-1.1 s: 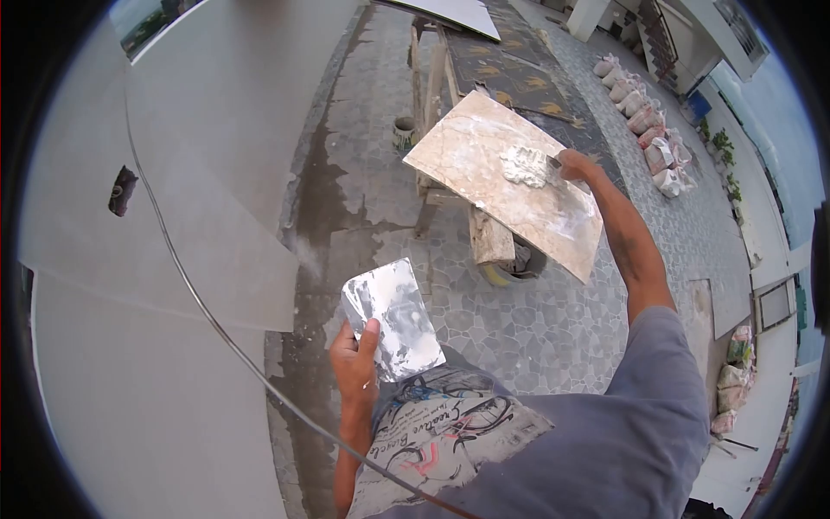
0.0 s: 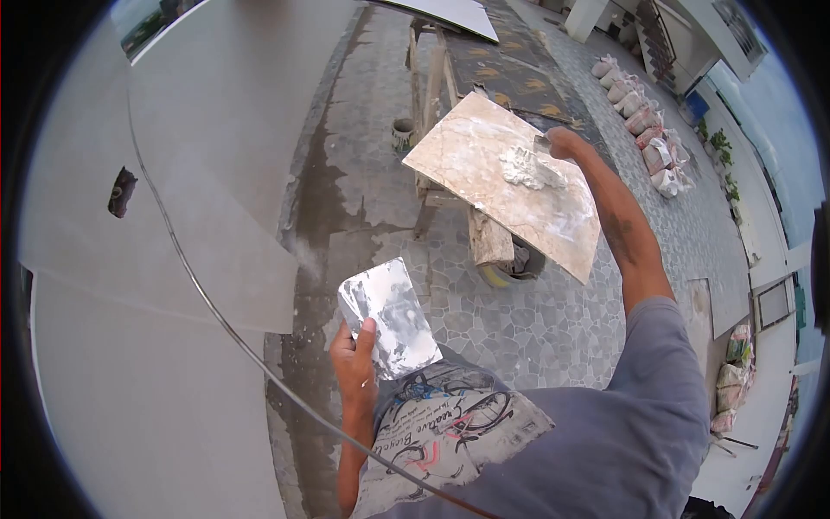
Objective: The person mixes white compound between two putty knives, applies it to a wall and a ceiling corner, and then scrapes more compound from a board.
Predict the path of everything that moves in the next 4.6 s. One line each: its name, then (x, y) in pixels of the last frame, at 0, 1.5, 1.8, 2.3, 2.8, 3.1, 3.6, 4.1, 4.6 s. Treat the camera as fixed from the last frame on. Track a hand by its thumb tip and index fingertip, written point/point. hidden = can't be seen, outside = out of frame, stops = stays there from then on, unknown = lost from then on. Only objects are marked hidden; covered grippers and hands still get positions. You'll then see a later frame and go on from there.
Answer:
wide metal scraper blades: (390, 318) (394, 317) (387, 318) (399, 316) (385, 318) (374, 320) (374, 320) (375, 317) (390, 335)
putty knife with dark handle: (543, 145) (593, 197) (576, 197) (529, 175) (573, 160) (580, 182) (549, 155) (551, 139) (559, 148)
left hand: (370, 322)/(371, 306) (371, 321)/(374, 305) (367, 324)/(369, 308) (378, 318)/(382, 305) (364, 323)/(364, 308) (355, 331)/(355, 317) (355, 333)/(354, 319) (356, 327)/(355, 313) (377, 346)/(376, 337)
right hand: (554, 152)/(551, 149) (592, 184)/(597, 186) (578, 186)/(582, 191) (539, 182)/(540, 180) (576, 154)/(577, 153) (579, 168)/(580, 169) (547, 150)/(540, 144) (555, 136)/(549, 126) (558, 142)/(560, 142)

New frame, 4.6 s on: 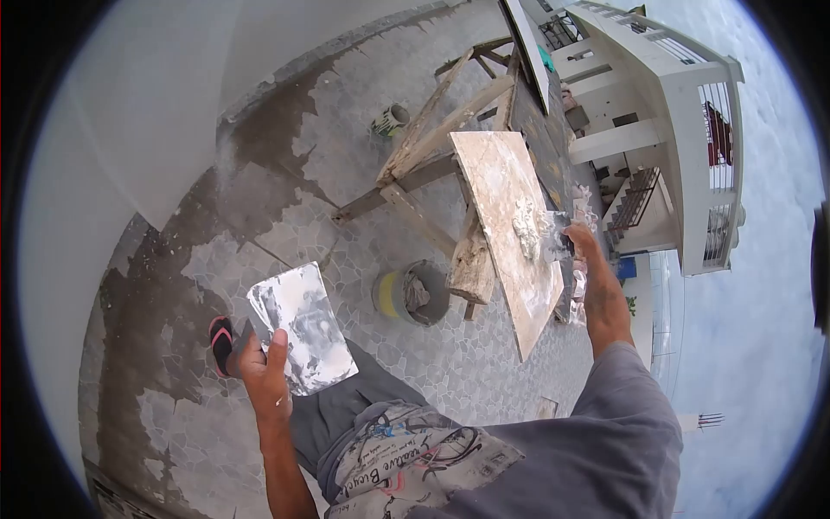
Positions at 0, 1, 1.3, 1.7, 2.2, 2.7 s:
wide metal scraper blades: (302, 327) (276, 365) (269, 353) (274, 350) (294, 356) (303, 363)
putty knife with dark handle: (558, 234) (533, 231) (552, 241) (544, 253) (567, 275) (546, 279)
left hand: (277, 335)/(277, 318) (250, 371)/(254, 353) (237, 359)/(241, 337) (237, 355)/(245, 329) (250, 357)/(265, 320) (267, 354)/(283, 313)
right hand: (562, 229)/(562, 229) (553, 247)/(536, 231) (566, 256)/(556, 236) (548, 269)/(549, 266) (570, 286)/(568, 282) (537, 299)/(539, 284)

